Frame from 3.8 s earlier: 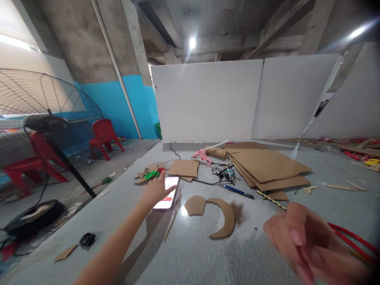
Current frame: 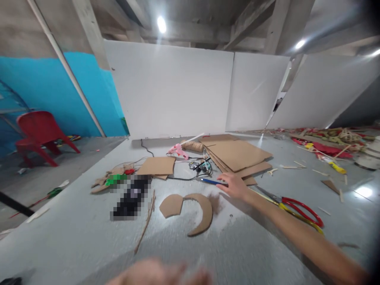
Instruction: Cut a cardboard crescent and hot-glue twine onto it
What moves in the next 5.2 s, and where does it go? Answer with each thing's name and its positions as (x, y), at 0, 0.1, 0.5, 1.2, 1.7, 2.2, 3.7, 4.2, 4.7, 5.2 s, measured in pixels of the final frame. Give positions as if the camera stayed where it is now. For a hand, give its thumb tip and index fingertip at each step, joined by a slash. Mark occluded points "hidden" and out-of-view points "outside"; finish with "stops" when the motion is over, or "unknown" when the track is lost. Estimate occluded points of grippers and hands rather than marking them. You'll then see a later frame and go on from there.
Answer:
cardboard crescent: (207, 211) (207, 211) (207, 211) (208, 211) (199, 197) (166, 170) (194, 183) (194, 191) (186, 204) (185, 215)
small cardboard pentagon: (172, 205) (172, 205) (166, 192) (163, 184) stops
blue pen: (214, 182) (212, 182) (209, 176) (205, 184) (215, 177) (192, 243) (214, 174) stops
right hand: (218, 186)/(217, 183) (215, 183)/(215, 182) (214, 177)/(215, 185) (213, 189)/(207, 188) (222, 184)/(213, 176) (201, 246)/(203, 250) (203, 188)/(203, 182) (198, 198)/(197, 188) (182, 200)/(188, 200) (181, 209)/(185, 207)

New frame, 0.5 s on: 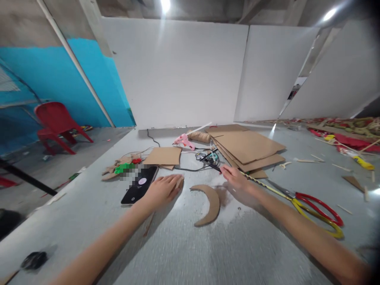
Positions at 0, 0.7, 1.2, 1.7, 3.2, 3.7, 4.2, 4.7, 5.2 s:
cardboard crescent: (214, 201) (215, 204) (206, 189) (172, 160) (202, 176) (202, 184) (197, 200) (195, 211) (192, 210)
small cardboard pentagon: (172, 182) (170, 175) stops
blue pen: (217, 169) (213, 177) (223, 170) (199, 235) (223, 167) stops
left hand: (177, 187)/(183, 178) (197, 194)/(204, 184) (189, 182)/(192, 174) (157, 172)/(158, 170) (185, 199)/(187, 195) (172, 214)/(169, 227) (180, 183)/(178, 177) (176, 187)/(175, 189) (173, 184)/(172, 188)
right hand: (221, 169)/(222, 177) (221, 181)/(214, 180) (230, 176)/(221, 169) (208, 238)/(209, 241) (210, 180)/(209, 174) (204, 190)/(203, 179) (189, 191)/(195, 191) (187, 200)/(192, 199) (184, 199)/(190, 199)

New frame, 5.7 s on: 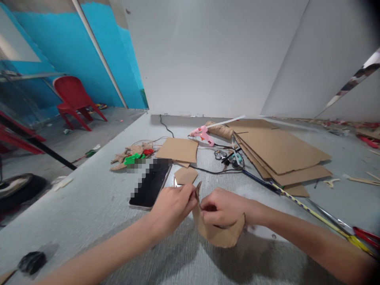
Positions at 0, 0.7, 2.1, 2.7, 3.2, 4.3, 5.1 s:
cardboard crescent: (218, 236) (222, 204) (245, 203) (245, 203) (245, 203) (236, 199) (221, 197)
short piece of twine: hidden (170, 204) (221, 200) (252, 208) (252, 214) (247, 225) (257, 191)
left hand: (192, 194)/(189, 198) (167, 211)/(157, 217) (196, 189)/(187, 198) (215, 181)/(208, 190) (224, 189)/(217, 196) (218, 193)/(212, 197) (204, 197)/(203, 193)
right hand: (206, 218)/(216, 219) (218, 208)/(210, 204) (226, 207)/(219, 204) (264, 207)/(248, 199) (237, 193)/(232, 180) (240, 204)/(243, 212) (239, 222)/(228, 198)

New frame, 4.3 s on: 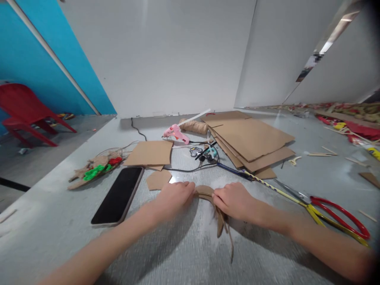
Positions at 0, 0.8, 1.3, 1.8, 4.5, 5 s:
cardboard crescent: (208, 193) (192, 194) (196, 190) (203, 193) (195, 198) (195, 198)
short piece of twine: (223, 215) (229, 181) (242, 189) hidden hidden hidden
spool of jute twine: (194, 127) (194, 127) (194, 127) (197, 126) (242, 160) (240, 167)
left hand: (192, 191)/(188, 195) (178, 197)/(178, 193) (188, 192)/(182, 188) (194, 187)/(194, 187) (127, 105)/(132, 124) outside
right hand: (214, 196)/(219, 204) (213, 214)/(203, 193) (224, 154)/(219, 144) (199, 128)/(202, 124) (233, 141)/(221, 147) (243, 149)/(220, 160)

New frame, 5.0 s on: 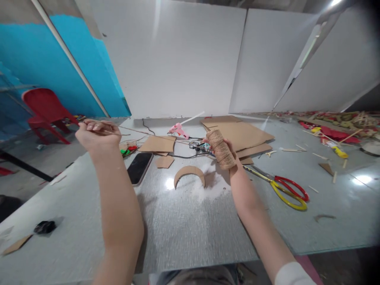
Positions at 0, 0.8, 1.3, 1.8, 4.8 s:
spool of jute twine: (221, 149) (217, 136) (192, 129) (186, 108) (235, 118)
left hand: (85, 120)/(83, 127) (133, 116)/(118, 119) (198, 134)/(196, 122) (181, 134)/(179, 121) (79, 109)/(79, 119)
right hand: (223, 137)/(209, 146) (218, 126)/(207, 125) (188, 126)/(192, 108) (196, 127)/(200, 111) (254, 109)/(249, 112)

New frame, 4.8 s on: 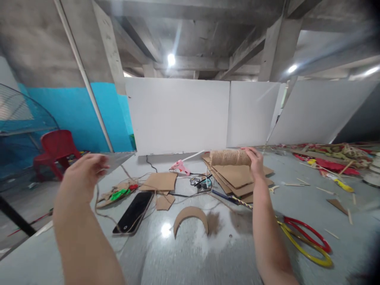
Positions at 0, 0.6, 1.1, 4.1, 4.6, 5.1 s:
spool of jute twine: (230, 158) (210, 145) (222, 163) (226, 165) (224, 168) (220, 167)
left hand: (101, 157)/(97, 165) (202, 161)/(209, 167) (202, 185)/(200, 184) unknown
right hand: (246, 149)/(242, 151) (230, 142)/(225, 142) (229, 158)/(230, 157) (234, 161)/(232, 161) (231, 166)/(233, 162) (299, 243)/(297, 232)

